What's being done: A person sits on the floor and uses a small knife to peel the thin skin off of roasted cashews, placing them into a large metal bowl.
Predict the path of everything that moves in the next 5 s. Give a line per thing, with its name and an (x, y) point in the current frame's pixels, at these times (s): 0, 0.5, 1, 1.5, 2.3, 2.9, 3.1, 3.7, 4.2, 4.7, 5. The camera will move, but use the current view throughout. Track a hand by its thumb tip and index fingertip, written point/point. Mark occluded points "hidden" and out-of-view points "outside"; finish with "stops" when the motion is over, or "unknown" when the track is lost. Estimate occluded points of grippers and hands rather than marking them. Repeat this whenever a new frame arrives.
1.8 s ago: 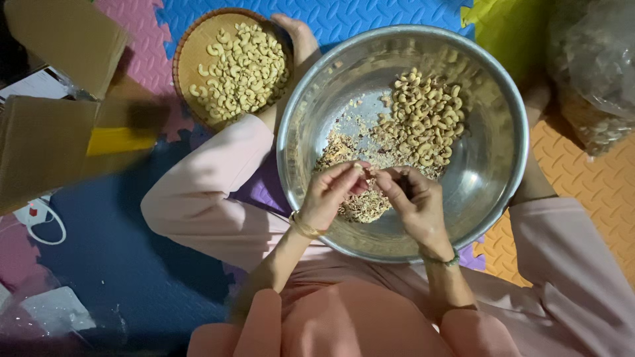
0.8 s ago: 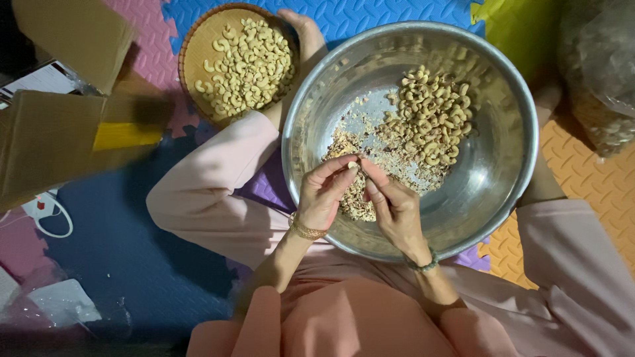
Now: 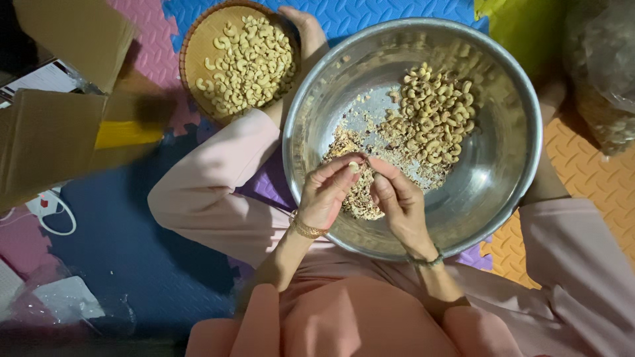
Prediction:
small black-handled knife: (373, 174) (394, 182) (386, 173) (387, 178) (392, 172) (389, 177) (390, 176) (393, 176) (395, 177) (391, 168) (394, 174)
cashew nut: (354, 167) (365, 172) (362, 163) (359, 165) (366, 157) (364, 162) (365, 161) (365, 163) (364, 166) (360, 156) (358, 156)
left hand: (352, 174)/(357, 160) (369, 185)/(370, 173) (365, 169)/(362, 164) (362, 172)/(361, 164) (369, 171)/(368, 155) (370, 171)/(366, 162) (371, 170)/(367, 163) (369, 174)/(368, 165) (366, 173)/(367, 166) (350, 163)/(354, 148) (349, 162)/(353, 147)
right hand: (380, 185)/(372, 163) (380, 182)/(378, 166) (378, 170)/(377, 154) (376, 173)/(374, 160) (379, 170)/(379, 157) (376, 176)/(376, 161) (379, 177)/(378, 162) (378, 179)/(378, 161) (383, 177)/(380, 163) (370, 166)/(368, 166) (365, 172)/(365, 157)

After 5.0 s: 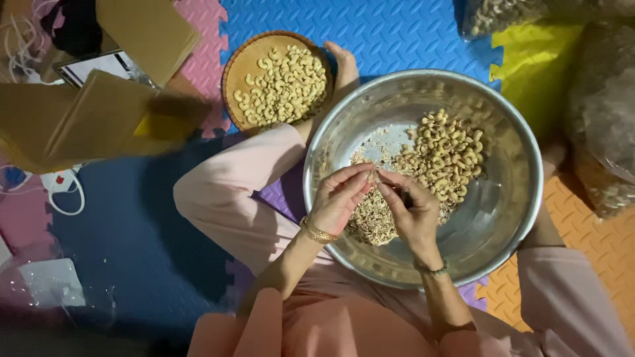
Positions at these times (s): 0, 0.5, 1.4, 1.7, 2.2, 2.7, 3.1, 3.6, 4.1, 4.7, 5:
small black-handled knife: (405, 196) (408, 197) (405, 190) (403, 211) (455, 211) (438, 196) (416, 195) (409, 207) (407, 217) (394, 215) (398, 216)
left hand: (364, 182)/(369, 168) (367, 187)/(371, 174) (375, 191)/(378, 187) (367, 190)/(370, 190) (353, 169)/(354, 156) (371, 176)/(371, 169) (376, 183)/(385, 174) (374, 190)/(383, 176) (371, 188)/(375, 181) (367, 181)/(370, 173) (372, 182)/(375, 178)
right hand: (379, 191)/(380, 178) (379, 191)/(379, 182) (381, 190)/(379, 186) (384, 192)/(382, 191) (455, 179)/(445, 185) (424, 179)/(419, 177) (389, 187)/(388, 179) (390, 199)/(389, 187) (407, 199)/(394, 182) (389, 207)/(384, 183) (380, 209)/(386, 188)

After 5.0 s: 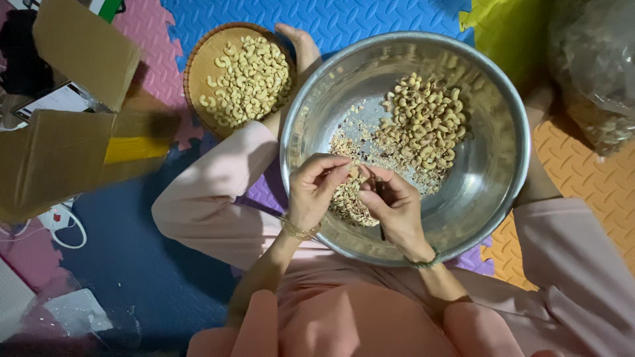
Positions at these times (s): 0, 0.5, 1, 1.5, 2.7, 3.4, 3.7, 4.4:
small black-handled knife: (380, 200) (388, 195) (389, 200) (376, 188) (376, 195) (396, 196) (395, 197) (385, 210)
cashew nut: (354, 170) (363, 177) (354, 172) (356, 175) (355, 184) (353, 176) (360, 186) (350, 173)
left hand: (346, 170)/(349, 165) (354, 176)/(358, 171) (348, 179)/(354, 167) (353, 186)/(357, 174) (349, 193)/(352, 187) (349, 185)/(358, 170) (351, 197)/(356, 178) (349, 181)/(350, 161)
right hand: (360, 196)/(364, 173) (362, 189)/(367, 175) (401, 182)/(376, 162) (373, 194)/(364, 172) (375, 199)/(362, 181) (378, 196)/(373, 166) (366, 193)/(366, 187) (369, 197)/(361, 187)

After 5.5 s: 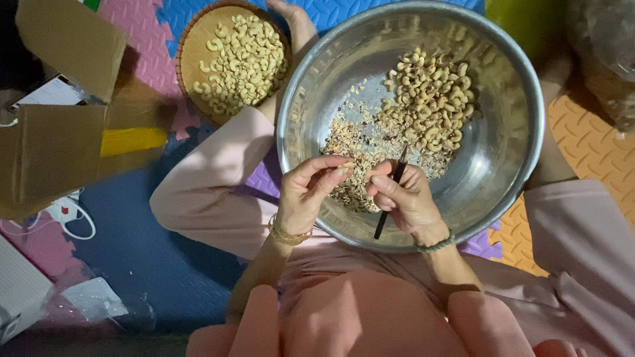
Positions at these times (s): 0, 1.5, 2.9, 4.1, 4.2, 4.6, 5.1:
small black-handled knife: (391, 192) (387, 192) (372, 189) (370, 182) (373, 184) (385, 200) (375, 187)
right hand: (374, 184)/(371, 181) (389, 177)/(366, 159) (373, 194)/(362, 171) (369, 186)/(360, 164) (374, 186)/(362, 166) (383, 184)/(370, 162) (378, 191)/(364, 167)

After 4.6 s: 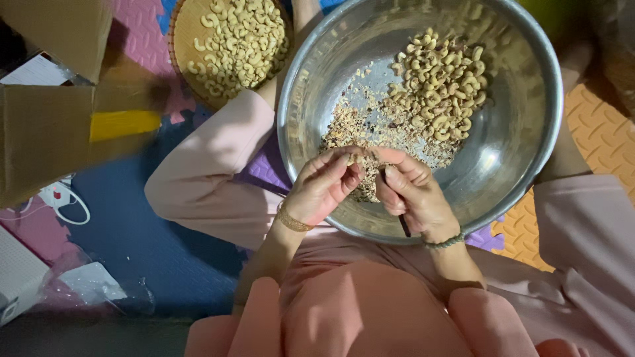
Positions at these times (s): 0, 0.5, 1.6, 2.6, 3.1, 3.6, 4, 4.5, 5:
small black-handled knife: (392, 193) (381, 179) (377, 177) (382, 174) (382, 174) (395, 193) (394, 189) (379, 173) (376, 173)
right hand: (389, 176)/(377, 153) (384, 183)/(370, 158) (372, 182)/(363, 161) (376, 179)/(372, 156) (383, 173)/(372, 154) (387, 170)/(378, 157) (390, 166)/(381, 156) (380, 176)/(371, 150) (374, 180)/(367, 155)

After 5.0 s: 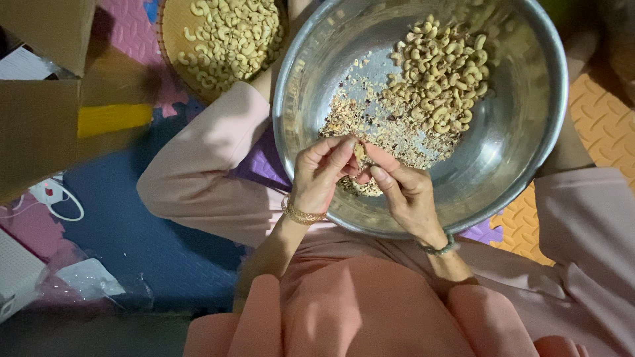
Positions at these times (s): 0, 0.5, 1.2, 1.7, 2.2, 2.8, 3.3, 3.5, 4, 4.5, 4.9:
left hand: (352, 149)/(359, 143) (353, 151)/(360, 144) (356, 154)/(364, 148) (359, 157)/(367, 151) (355, 153)/(363, 148) (357, 155)/(362, 142) (357, 153)/(364, 142) (358, 155)/(366, 143) (361, 164)/(369, 141) (358, 160)/(363, 140) (357, 165)/(357, 143)
right hand: (373, 175)/(366, 150) (373, 174)/(366, 151) (376, 175)/(369, 159) (390, 168)/(377, 156) (374, 172)/(366, 150) (376, 172)/(368, 150) (375, 172)/(370, 149) (381, 170)/(375, 150) (385, 167)/(376, 150) (387, 171)/(376, 147) (385, 174)/(374, 148)

